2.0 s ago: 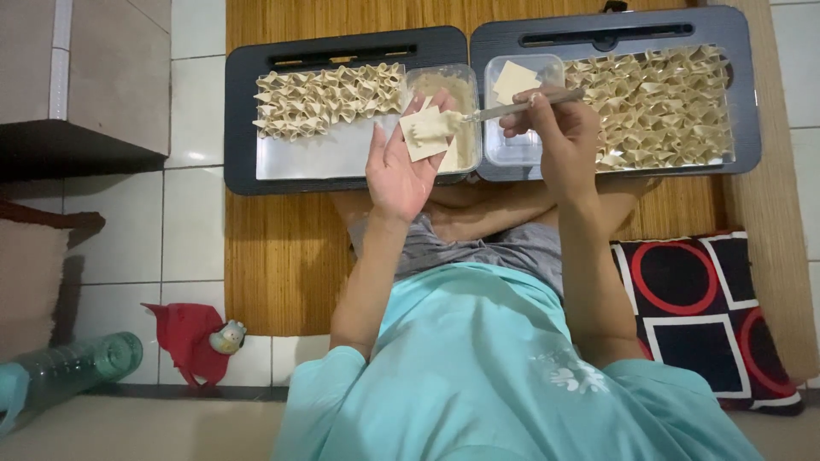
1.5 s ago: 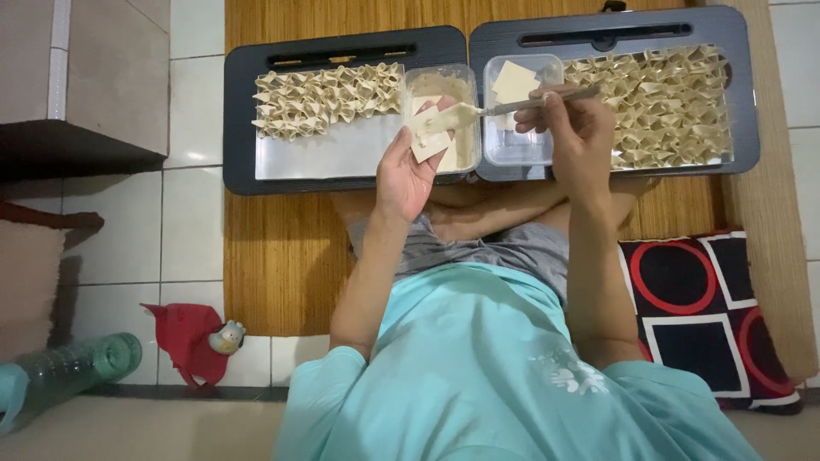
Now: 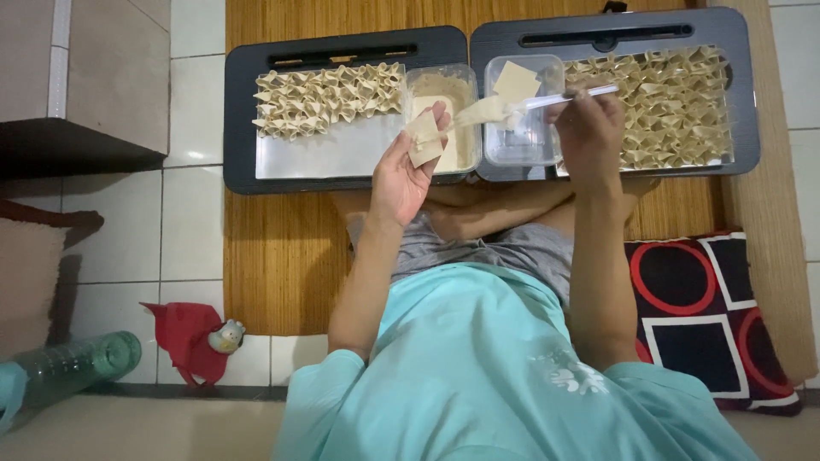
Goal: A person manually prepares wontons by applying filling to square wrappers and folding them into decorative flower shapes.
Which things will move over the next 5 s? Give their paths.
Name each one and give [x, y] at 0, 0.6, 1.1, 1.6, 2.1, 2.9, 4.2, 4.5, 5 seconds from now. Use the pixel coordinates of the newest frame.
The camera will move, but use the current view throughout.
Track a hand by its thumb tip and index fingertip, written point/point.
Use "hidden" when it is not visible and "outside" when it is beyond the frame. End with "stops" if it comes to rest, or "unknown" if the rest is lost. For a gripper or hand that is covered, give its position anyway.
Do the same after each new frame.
square wonton wrapper: [424, 138] [395, 147] [399, 151] [401, 150] [414, 140] [433, 139] stops
metal fork: [533, 102] [495, 110] [477, 117] [488, 108] [535, 75] [514, 96] [555, 73] stops
left hand: [408, 130]/[429, 108] [376, 141]/[392, 121] [381, 143]/[397, 127] [381, 142]/[398, 126] [393, 131]/[411, 112] [411, 128]/[429, 107] [421, 134]/[438, 118] stops
right hand: [578, 95]/[578, 98] [516, 98]/[508, 117] [495, 99]/[482, 106] [519, 89]/[516, 88] [580, 57]/[572, 57] [543, 72]/[536, 77] [622, 52]/[610, 50] [622, 52]/[607, 53] [628, 58]/[614, 57]

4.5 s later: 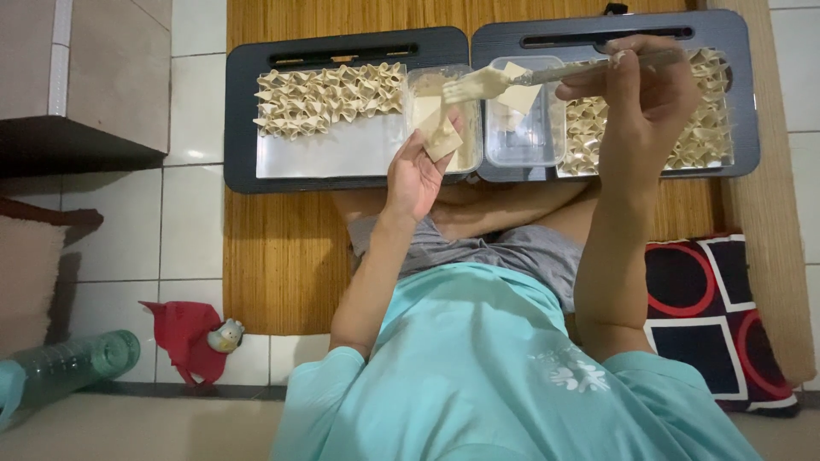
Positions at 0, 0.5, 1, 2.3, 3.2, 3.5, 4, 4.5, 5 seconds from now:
metal fork: [553, 74] [555, 77] [526, 94] [545, 86] [528, 100] [548, 88] [569, 75] [580, 62] [606, 10]
left hand: [422, 131]/[443, 116] [420, 132]/[438, 117] [416, 131]/[429, 123] [418, 131]/[435, 117] [416, 132]/[431, 119] [416, 132]/[433, 114] [415, 134]/[428, 118] [413, 133]/[431, 112] [405, 130]/[425, 109]
right hand: [625, 52]/[610, 53] [631, 57]/[616, 56] [575, 73]/[568, 73] [607, 66]/[593, 66] [581, 79]/[572, 82] [600, 72]/[591, 77] [642, 62]/[629, 59] [672, 52]/[653, 48] [757, 15]/outside

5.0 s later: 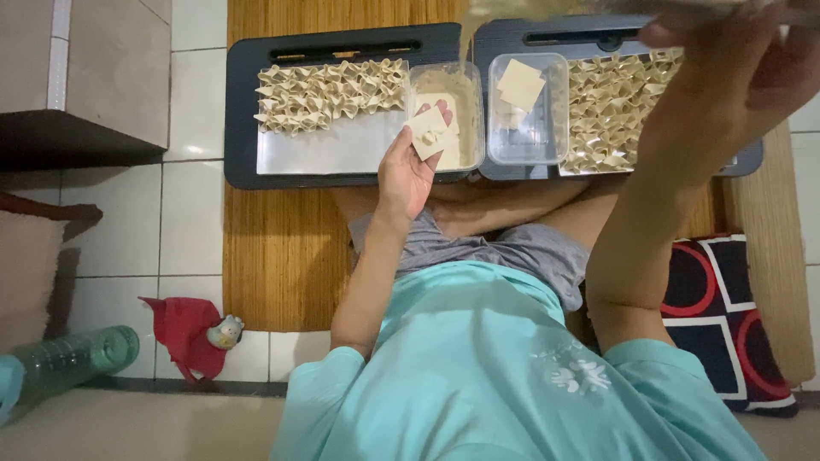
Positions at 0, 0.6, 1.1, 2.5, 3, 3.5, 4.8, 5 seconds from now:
square wonton wrapper: [429, 133] [407, 136] [433, 147] [461, 144] [459, 149] [458, 149] [468, 146] [468, 146]
metal fork: [615, 6] [474, 112] [462, 131] hidden hidden hidden hidden hidden
left hand: [408, 127]/[427, 106] [383, 131]/[396, 103] [409, 145]/[418, 122] [460, 172]/[419, 132] [470, 176]/[425, 128] [460, 161]/[432, 135] [464, 153]/[444, 127] [464, 154]/[444, 128]
right hand: [770, 12]/outside [490, 106]/[490, 106] [487, 141]/[492, 128] [486, 132]/[484, 120] [485, 133]/[480, 123] [471, 178]/[476, 122] [474, 149]/[484, 123] [476, 150]/[485, 126]

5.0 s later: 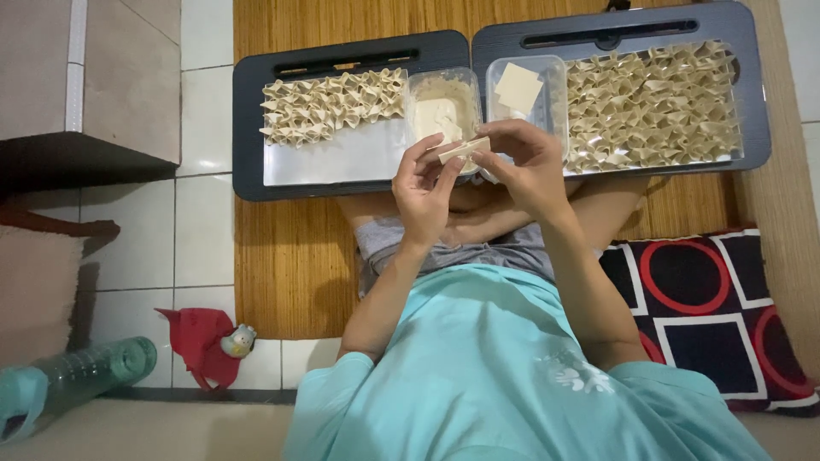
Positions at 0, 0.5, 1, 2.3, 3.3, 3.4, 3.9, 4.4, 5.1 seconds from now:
left hand: [460, 159]/[439, 134] [461, 159]/[441, 134] [463, 162]/[456, 140] [451, 161]/[429, 125] [468, 169]/[434, 123] [468, 168]/[437, 128] [460, 157]/[433, 142] [447, 154]/[427, 129] [452, 152]/[426, 122]
right hand: [472, 154]/[479, 131] [471, 156]/[480, 132] [469, 140]/[491, 113] [478, 138]/[480, 123] [473, 156]/[469, 143] [474, 157]/[469, 143] [461, 172]/[460, 132] [463, 153]/[470, 112] [464, 144]/[473, 116]

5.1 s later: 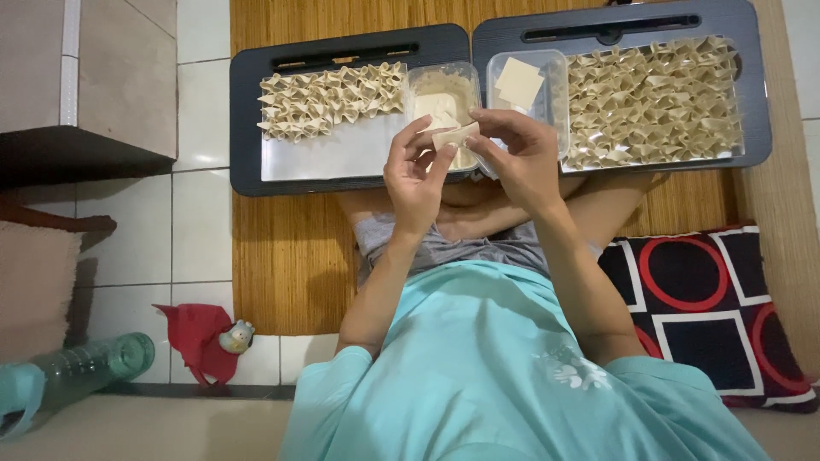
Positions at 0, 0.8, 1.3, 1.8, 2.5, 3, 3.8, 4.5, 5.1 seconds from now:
square wonton wrapper: [456, 137] [442, 133] [448, 141] [447, 147] [466, 166] [461, 167] [455, 156] [442, 157] [439, 156]
left hand: [453, 147]/[427, 117] [440, 138]/[410, 114] [451, 146]/[414, 121] [446, 154]/[409, 130] [468, 172]/[425, 144] [460, 171]/[410, 136] [464, 170]/[422, 121] [439, 159]/[391, 129] [439, 161]/[378, 133]
right hand: [465, 139]/[475, 111] [461, 141]/[463, 124] [472, 135]/[465, 135] [475, 142]/[484, 126] [481, 155]/[486, 144] [460, 182]/[467, 161] [463, 157]/[464, 142] [464, 162]/[473, 154] [452, 167]/[457, 150]

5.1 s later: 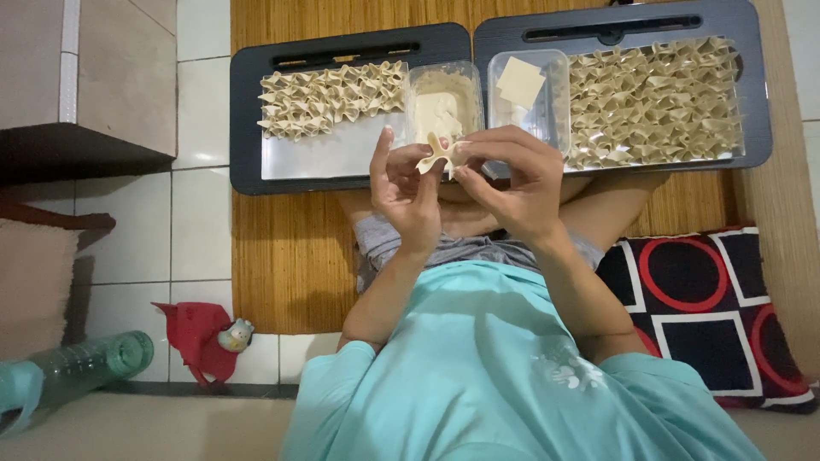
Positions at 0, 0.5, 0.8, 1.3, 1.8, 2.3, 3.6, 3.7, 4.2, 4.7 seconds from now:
square wonton wrapper: [441, 155] [446, 165] [449, 169] [445, 163] [452, 168] [453, 201] [455, 178] [457, 178] [476, 184] [477, 187]
left hand: [440, 160]/[379, 131] [431, 160]/[417, 113] [440, 172]/[447, 159] [443, 168]/[446, 163] [445, 163]/[445, 163] [444, 193]/[443, 188] [453, 187]/[447, 174] [453, 190]/[449, 177] [466, 196]/[426, 184] [467, 191]/[436, 187]
right hand: [453, 165]/[458, 148] [461, 175]/[460, 153] [465, 176]/[458, 154] [485, 142]/[476, 117] [474, 164]/[467, 152] [462, 208]/[463, 190] [463, 179]/[464, 163] [462, 184]/[463, 163] [473, 179]/[474, 170] [476, 183]/[479, 172]

